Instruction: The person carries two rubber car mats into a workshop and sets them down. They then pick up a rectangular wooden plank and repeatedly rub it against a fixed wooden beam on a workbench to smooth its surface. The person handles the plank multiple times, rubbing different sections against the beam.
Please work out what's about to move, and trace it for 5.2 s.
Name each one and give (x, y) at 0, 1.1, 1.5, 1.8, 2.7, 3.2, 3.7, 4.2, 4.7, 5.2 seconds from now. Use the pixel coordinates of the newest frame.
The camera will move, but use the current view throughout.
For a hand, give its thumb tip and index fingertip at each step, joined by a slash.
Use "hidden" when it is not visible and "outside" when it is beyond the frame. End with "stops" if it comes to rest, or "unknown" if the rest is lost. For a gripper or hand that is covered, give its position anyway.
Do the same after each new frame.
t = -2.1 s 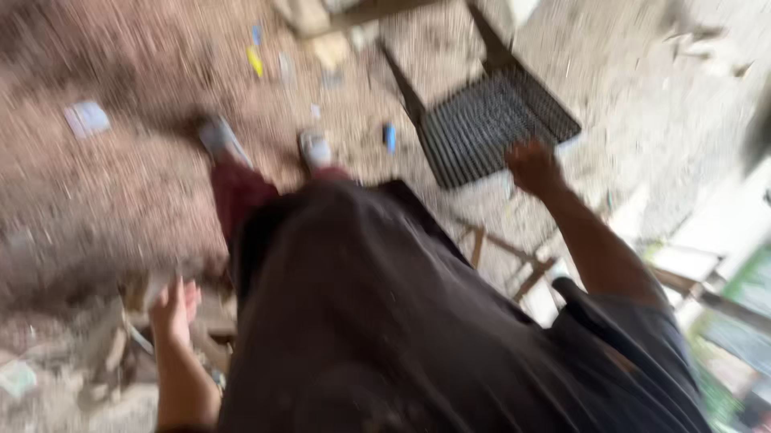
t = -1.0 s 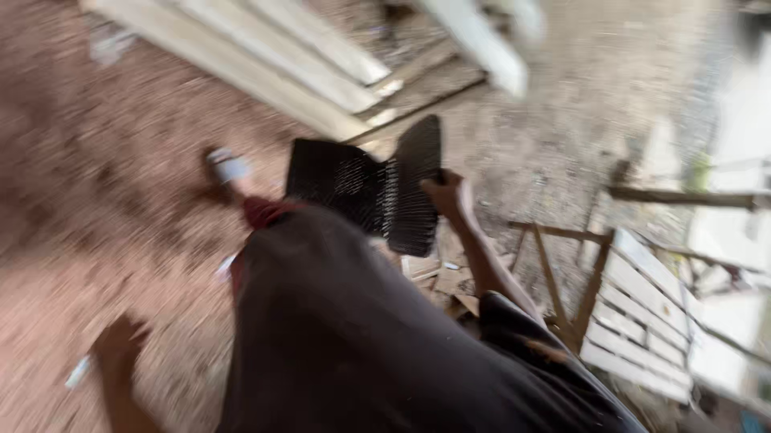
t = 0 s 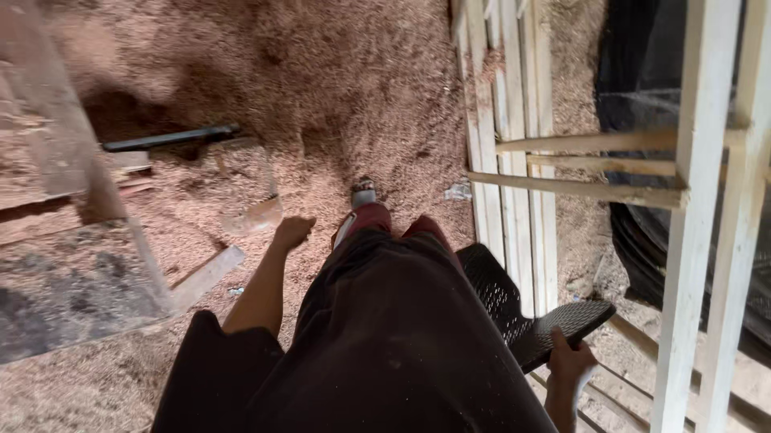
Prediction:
black woven plastic chair: (520, 322) outside outside outside hidden hidden outside outside outside outside
left hand: (325, 213)/(317, 223) outside outside outside outside outside outside outside outside outside
right hand: (554, 323)/(560, 334) outside outside outside unknown

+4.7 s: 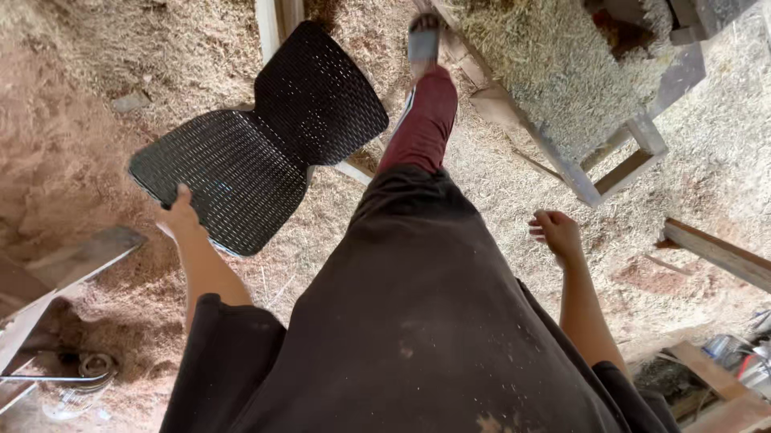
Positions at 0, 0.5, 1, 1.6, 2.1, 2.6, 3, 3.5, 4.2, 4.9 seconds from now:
black woven plastic chair: (267, 142) (262, 141) (223, 37) stops
left hand: (177, 184)/(166, 188) (150, 146)/(123, 165) outside outside outside outside outside outside outside outside
right hand: (534, 208)/(531, 212) (537, 18)/(529, 33) outside outside outside outside outside outside outside outside

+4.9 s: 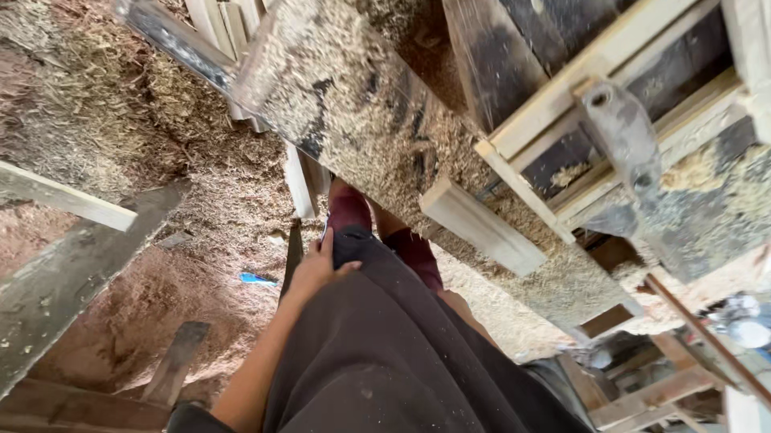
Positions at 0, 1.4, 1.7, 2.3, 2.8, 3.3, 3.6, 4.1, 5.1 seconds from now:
short pale wooden plank: (482, 226) (522, 297) (466, 314) (462, 277) (510, 338) (509, 283) (523, 331) (402, 242) (261, 119)
left hand: (359, 261)/(327, 223) (407, 262)/(408, 242) (412, 273)/(421, 258) (412, 248)/(442, 231) (394, 250)/(404, 230) (413, 246)/(439, 230) (365, 133)/(355, 106) (356, 275)/(361, 253) (264, 155)/(238, 125)
right hand: (424, 295)/(424, 295) (516, 324)/(515, 288) (463, 321)/(468, 294) (465, 276)/(499, 260) (510, 330)/(540, 334) (512, 285)/(539, 281) (525, 339)/(543, 336) (373, 303)/(382, 280) (419, 280)/(419, 266)

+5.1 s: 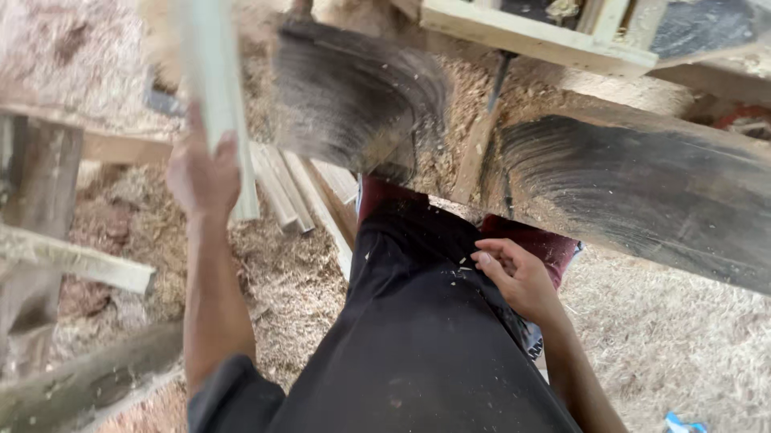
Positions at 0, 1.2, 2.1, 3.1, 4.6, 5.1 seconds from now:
short pale wooden plank: (217, 96) (501, 245) (477, 242) (543, 167) (496, 157) (403, 140)
left hand: (228, 129)/(187, 92) (265, 130)/(270, 133) (398, 287)/(395, 251) (469, 253)/(484, 232) (504, 261)/(479, 146) (413, 155)/(423, 137)
right hand: (482, 256)/(477, 242) (512, 258)/(501, 235) (477, 263)/(479, 222) (511, 257)/(535, 203) (534, 261)/(503, 224) (509, 199)/(522, 179)

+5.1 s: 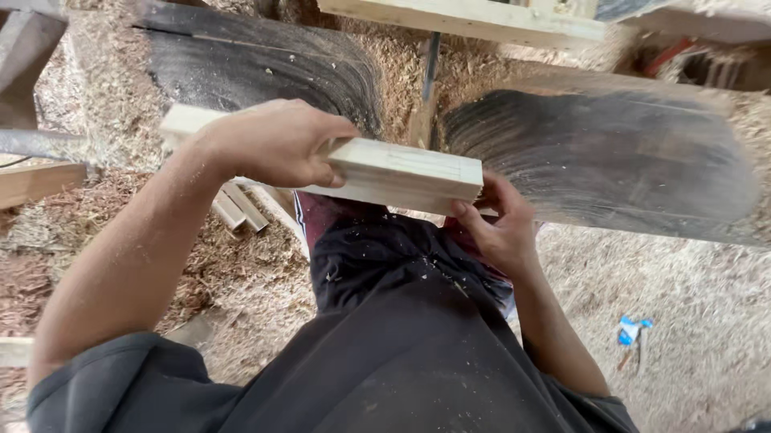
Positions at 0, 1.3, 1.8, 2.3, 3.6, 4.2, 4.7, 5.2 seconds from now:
short pale wooden plank: (325, 160) (279, 110) (282, 106) (291, 116) (298, 182) (294, 181) (238, 128) (155, 49)
left hand: (339, 183)/(347, 154) (344, 179)/(335, 128) (351, 165)/(341, 111) (360, 165)/(340, 120) (355, 204)/(345, 200) (347, 199)/(338, 198) (57, 24)/outside outside
right hand: (455, 204)/(466, 175) (406, 176)/(442, 139) (410, 176)/(447, 138) (413, 174)/(448, 138) (419, 221)/(430, 189) (414, 228)/(426, 194) (491, 230)/(498, 196) (498, 257)/(500, 231)

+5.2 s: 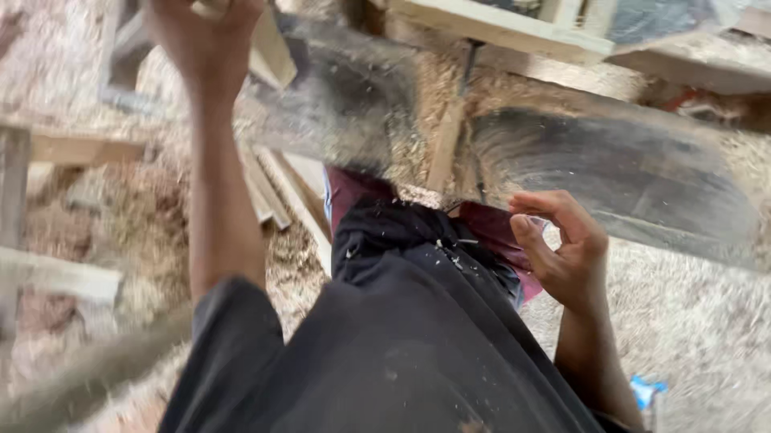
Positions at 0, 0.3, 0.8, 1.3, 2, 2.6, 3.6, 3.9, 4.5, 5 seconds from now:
short pale wooden plank: (259, 42) (387, 126) (361, 132) (345, 127) (352, 119) (346, 159) (355, 129) (354, 113) (343, 117) (344, 112)
left hand: outside (379, 158)/(382, 86) (412, 180)/(403, 105) (392, 167)/(396, 134) (401, 163)/(393, 121) (385, 189)/(391, 176) (400, 180)/(404, 120) (396, 165)/(403, 100) (390, 160)/(382, 128) (392, 158)/(387, 120)
right hand: (517, 216)/(519, 197) (524, 189)/(537, 140) (463, 177)/(486, 150) (456, 168)/(481, 150) (463, 159)/(481, 138) (455, 202)/(467, 172) (456, 179)/(480, 147) (447, 163)/(473, 131) (448, 165)/(474, 139) (447, 158)/(474, 134)

